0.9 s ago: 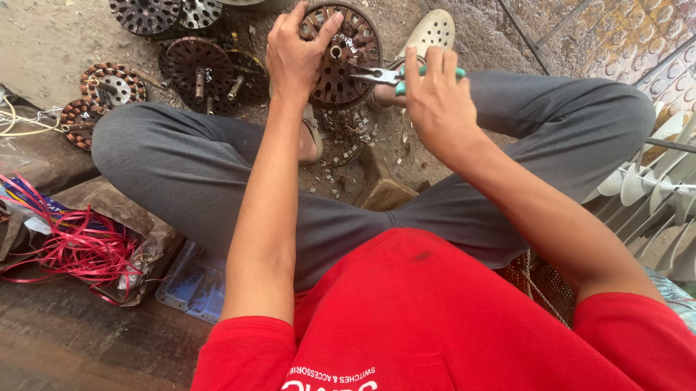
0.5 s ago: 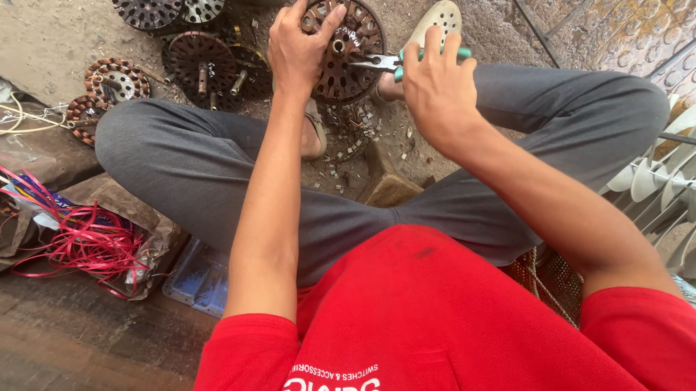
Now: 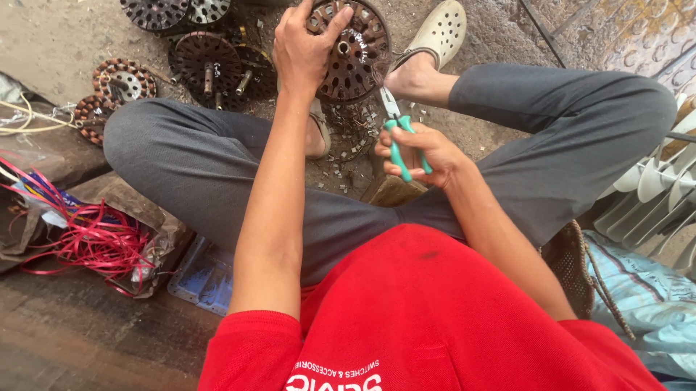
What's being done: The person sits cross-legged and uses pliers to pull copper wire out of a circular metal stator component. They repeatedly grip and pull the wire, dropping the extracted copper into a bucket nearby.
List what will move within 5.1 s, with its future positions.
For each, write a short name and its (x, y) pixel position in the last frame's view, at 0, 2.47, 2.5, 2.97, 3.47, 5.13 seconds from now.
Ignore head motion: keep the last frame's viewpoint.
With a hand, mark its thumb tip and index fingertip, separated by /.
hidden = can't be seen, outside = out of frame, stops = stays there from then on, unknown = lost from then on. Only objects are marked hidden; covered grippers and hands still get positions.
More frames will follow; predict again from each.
teal-handled needle-nose pliers: (397, 125) (441, 148) (438, 148) (399, 171) (419, 140) (443, 137)
round slotted stator with white writing: (345, 51) (353, 52) (353, 52) (353, 52) (353, 52) (361, 72)
small tuft of copper wire: hidden (447, 86) (444, 89) (354, 112) hidden hidden
left hand: (349, 15)/(323, 1) outside outside (354, 103)/(353, 94) (273, 4)/(268, 6) (368, 112)/(337, 44)
right hand: (396, 127)/(392, 138) (441, 157)/(419, 171) (437, 157)/(416, 169) (400, 187)/(388, 174) (421, 163)/(413, 139) (441, 163)/(424, 166)

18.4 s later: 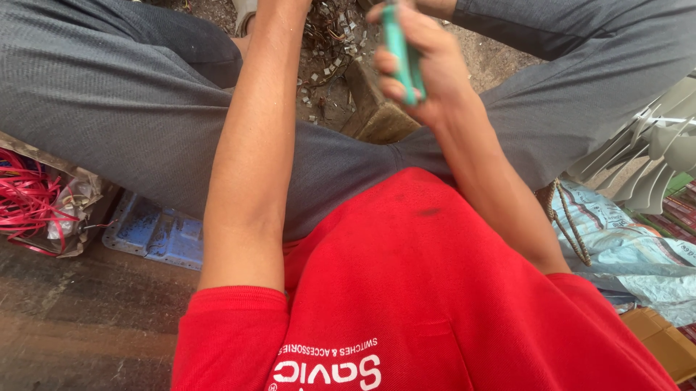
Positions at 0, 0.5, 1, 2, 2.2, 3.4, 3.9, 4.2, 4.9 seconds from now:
teal-handled needle-nose pliers: (398, 46) (454, 49) (416, 23) (408, 41) (406, 19) (412, 28) (404, 28) (408, 40) (395, 19)
right hand: (414, 6)/(384, 22) (445, 72)/(449, 43) (411, 46)/(422, 16) (399, 49)/(389, 40) (403, 41)/(400, 31) (408, 74)/(398, 45) (404, 73)/(393, 45) (427, 89)/(402, 66) (425, 49)/(416, 28)

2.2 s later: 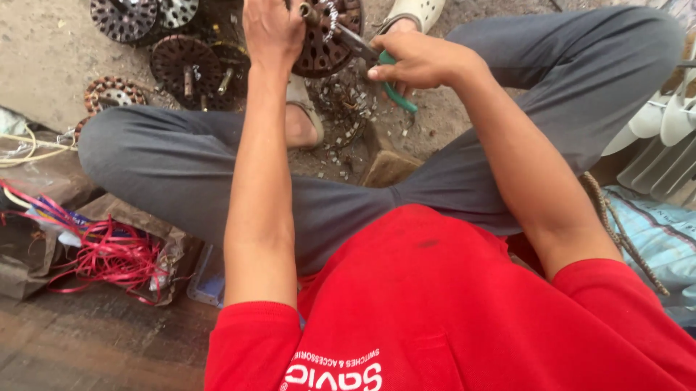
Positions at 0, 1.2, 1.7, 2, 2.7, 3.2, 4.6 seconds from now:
teal-handled needle-nose pliers: (375, 59) (383, 64) (379, 66) (384, 74) (372, 62) (368, 76) (371, 75)
round slotted stator with white writing: (322, 32) (326, 18) (327, 16) (325, 18) (326, 12) (326, 16) (333, 19)
right hand: (375, 76)/(376, 69) (387, 100)/(377, 80) (387, 100)/(376, 82) (410, 108)/(387, 96) (403, 77)/(391, 63) (373, 111)/(350, 99) (398, 72)/(327, 71)

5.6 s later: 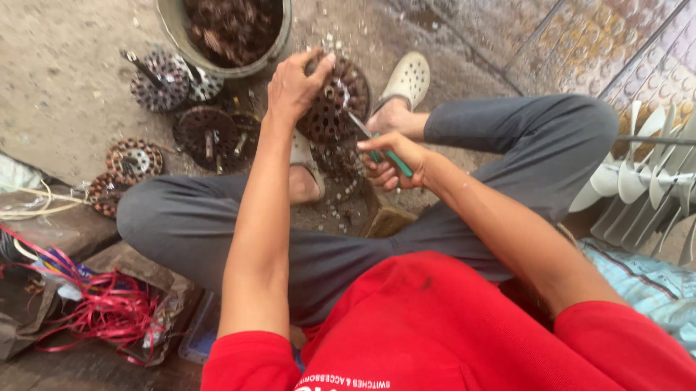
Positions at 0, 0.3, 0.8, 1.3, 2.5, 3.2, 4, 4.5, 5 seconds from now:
teal-handled needle-nose pliers: (375, 142) (365, 142) (375, 128) (355, 141) (380, 170) (378, 169) (348, 140) (357, 136) (362, 138)
dark brown stator with shaft: (206, 134) (206, 134) (206, 134) (206, 134) (206, 134) (206, 134) (209, 116) (214, 113) (227, 108)
left hand: (336, 56)/(320, 48) (354, 56)/(316, 69) (355, 49)/(322, 57) (356, 52)/(320, 63) (363, 150)/(342, 134) (225, 24)/(211, 16) (188, 100)/(192, 91) (192, 95)/(198, 87) (216, 94)/(222, 85)
right hand: (362, 148)/(380, 163) (360, 166)/(380, 164) (366, 141)/(387, 129) (379, 143)/(339, 152) (393, 187)/(382, 178) (394, 192)/(371, 177) (366, 158)/(373, 139) (384, 157)/(387, 140) (388, 165)/(392, 153)

